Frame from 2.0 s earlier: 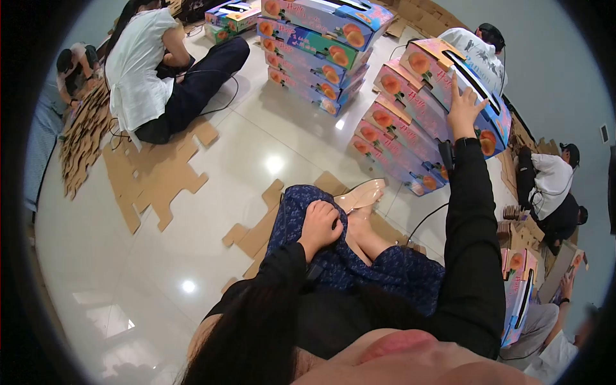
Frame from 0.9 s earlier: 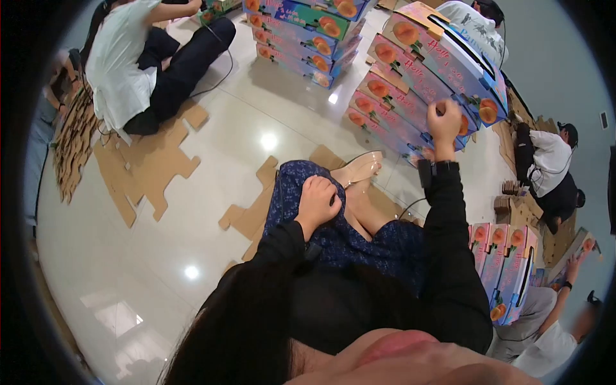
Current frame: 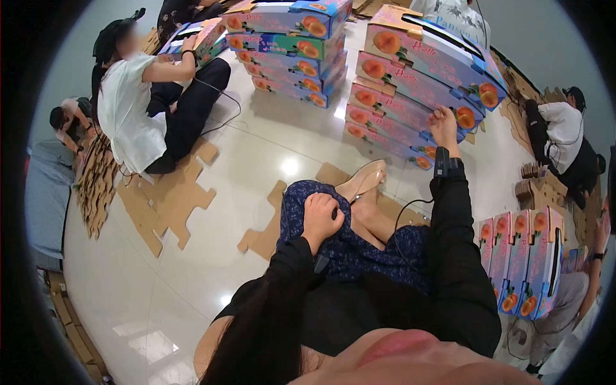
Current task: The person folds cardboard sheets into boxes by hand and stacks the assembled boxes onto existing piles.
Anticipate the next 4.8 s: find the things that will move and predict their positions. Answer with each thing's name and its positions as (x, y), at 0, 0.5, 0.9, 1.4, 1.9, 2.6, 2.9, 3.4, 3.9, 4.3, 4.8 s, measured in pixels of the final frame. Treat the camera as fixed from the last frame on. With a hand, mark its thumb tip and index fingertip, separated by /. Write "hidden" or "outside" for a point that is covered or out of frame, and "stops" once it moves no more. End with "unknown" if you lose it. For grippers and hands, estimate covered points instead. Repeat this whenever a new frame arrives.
left hand: (339, 210)/(336, 207) (339, 210)/(336, 206) (340, 210)/(336, 207) (339, 211)/(335, 207) (337, 211)/(334, 208) (339, 215)/(337, 211) (341, 213)/(340, 209) (341, 215)/(340, 211) (340, 217)/(339, 212) (337, 226)/(337, 220) (359, 257)/(360, 253)
right hand: (442, 105)/(440, 111) (446, 130)/(443, 129) (471, 119)/(501, 124) (471, 109)/(489, 108) (445, 142)/(464, 135) (398, 219)/(400, 217) (397, 218)/(399, 216) (398, 215)/(399, 215) (398, 215)/(404, 214) (399, 218)/(405, 218) (389, 221)/(398, 217)

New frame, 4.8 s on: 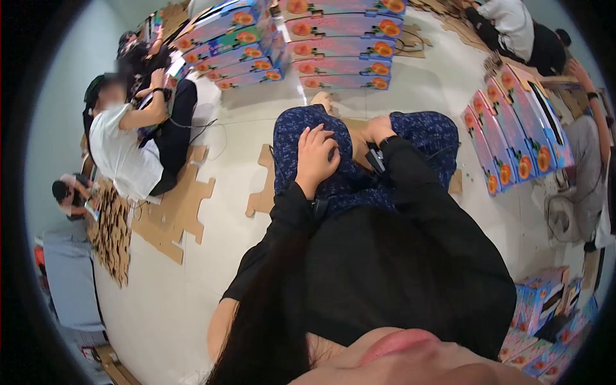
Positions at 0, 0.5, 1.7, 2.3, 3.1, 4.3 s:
peach-print cardboard box: (342, 6) (342, 6) (342, 6) (342, 6) outside (346, 3)
left hand: (335, 150)/(335, 146) (334, 154)/(334, 149) (325, 145)/(321, 141) (325, 141)/(320, 138) (322, 143)/(318, 139) (324, 118)/(322, 114)
right hand: (364, 132)/(372, 129) (352, 137)/(362, 133) (355, 128)/(363, 128) (354, 129)/(362, 132) outside outside

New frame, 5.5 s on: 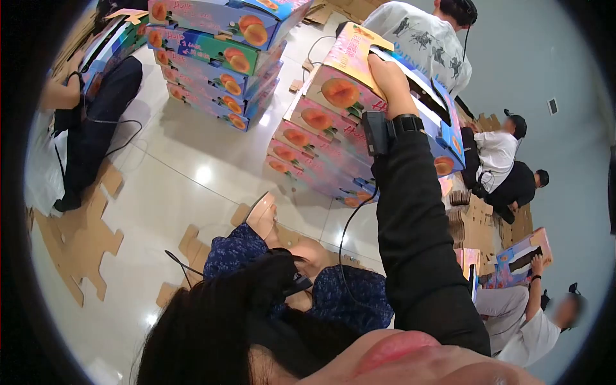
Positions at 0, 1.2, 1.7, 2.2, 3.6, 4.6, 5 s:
peach-print cardboard box: hidden (450, 186) (450, 186) (439, 178) (428, 211) (401, 219) (393, 217)
left hand: (268, 205)/(272, 206) (330, 265)/(322, 261) (322, 262)/(318, 263) (311, 268)/(308, 266) (322, 261)/(316, 261) stops
right hand: (369, 55)/(377, 67) (381, 246)/(387, 236) (405, 224)/(411, 220) (433, 191)/(440, 186) (395, 249)/(409, 232) (440, 227)/(444, 223) (424, 232)/(427, 225)

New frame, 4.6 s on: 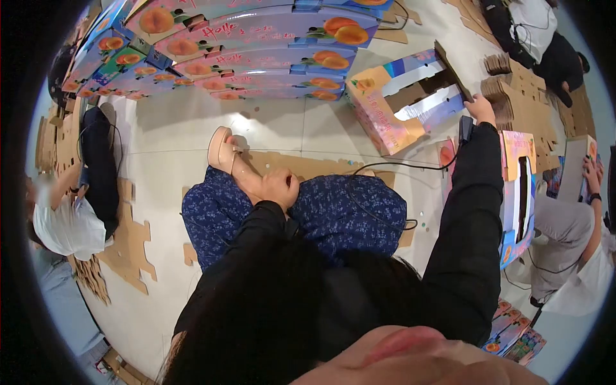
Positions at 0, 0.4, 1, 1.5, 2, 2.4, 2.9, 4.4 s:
peach-print cardboard box: (409, 98) (405, 98) (404, 99) (403, 99) (407, 102) (402, 101) (405, 99) (493, 174)
left hand: (294, 176)/(291, 178) (293, 177)/(291, 178) (294, 177)/(291, 177) (295, 178)/(292, 178) (298, 180)/(293, 180) (295, 179)/(291, 179) (294, 178)/(290, 179) (275, 190)/(281, 170)
right hand: (470, 102)/(475, 95) (453, 111)/(456, 101) (443, 114)/(448, 102) (429, 77)/(434, 66) (410, 63)/(414, 51) (406, 128)/(430, 118) (400, 109)/(436, 113) (430, 245)/(493, 257)

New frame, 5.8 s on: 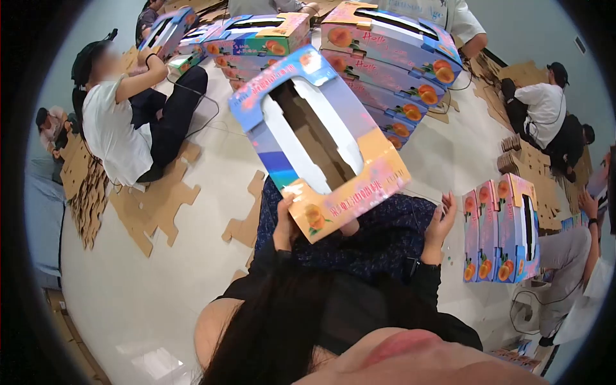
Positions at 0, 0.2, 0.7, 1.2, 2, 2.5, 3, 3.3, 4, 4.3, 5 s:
peach-print cardboard box: (316, 142) (279, 107) (251, 5) (256, 30) stops
left hand: (289, 196)/(304, 188) (256, 157)/(271, 146) (225, 3)/(243, 4) (312, 150)/(311, 150) (369, 247)/(356, 254) (368, 248)/(355, 255) (371, 249)/(360, 249) (372, 252)/(363, 249) (368, 253)/(353, 247) stops
right hand: (435, 204)/(450, 192) (436, 207)/(449, 199) (430, 201)/(442, 196) (427, 199)/(435, 194) (427, 204)/(430, 206) (426, 206)/(429, 207) (456, 223)/(457, 231) (444, 235)/(440, 251) (462, 172)/(454, 181) (541, 230)/(538, 227) (488, 204)/(490, 205)

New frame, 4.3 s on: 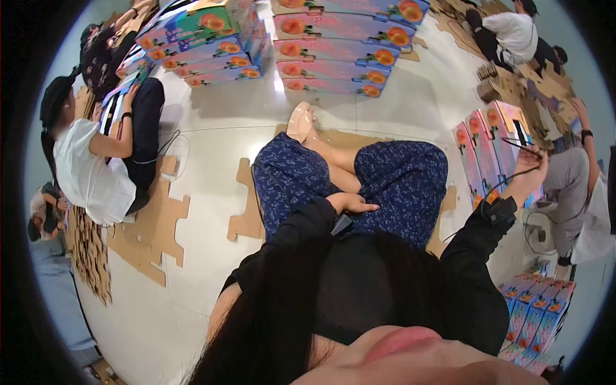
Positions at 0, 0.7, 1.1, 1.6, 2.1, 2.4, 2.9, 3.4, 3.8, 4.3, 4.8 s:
peach-print cardboard box: (351, 9) (351, 9) (351, 9) (351, 9) (351, 9) (351, 9) outside outside (362, 33) (370, 146) (355, 144)
left hand: (379, 209)/(361, 207) (378, 207)/(359, 207) (379, 208)/(361, 208) (381, 210)/(366, 209) (380, 210)/(367, 212) (383, 206)/(372, 211) (380, 210)/(369, 216) (369, 178)/(368, 185) (258, 176)/(238, 152) (316, 219)/(281, 156) (299, 199)/(275, 159)
right hand: (542, 154)/(538, 152) (491, 137)/(492, 137) (450, 129)/(452, 127) (380, 45)/(373, 17) outside outside outside outside (341, 85)/(364, 64) (363, 195)/(380, 181) (454, 151)/(469, 144)

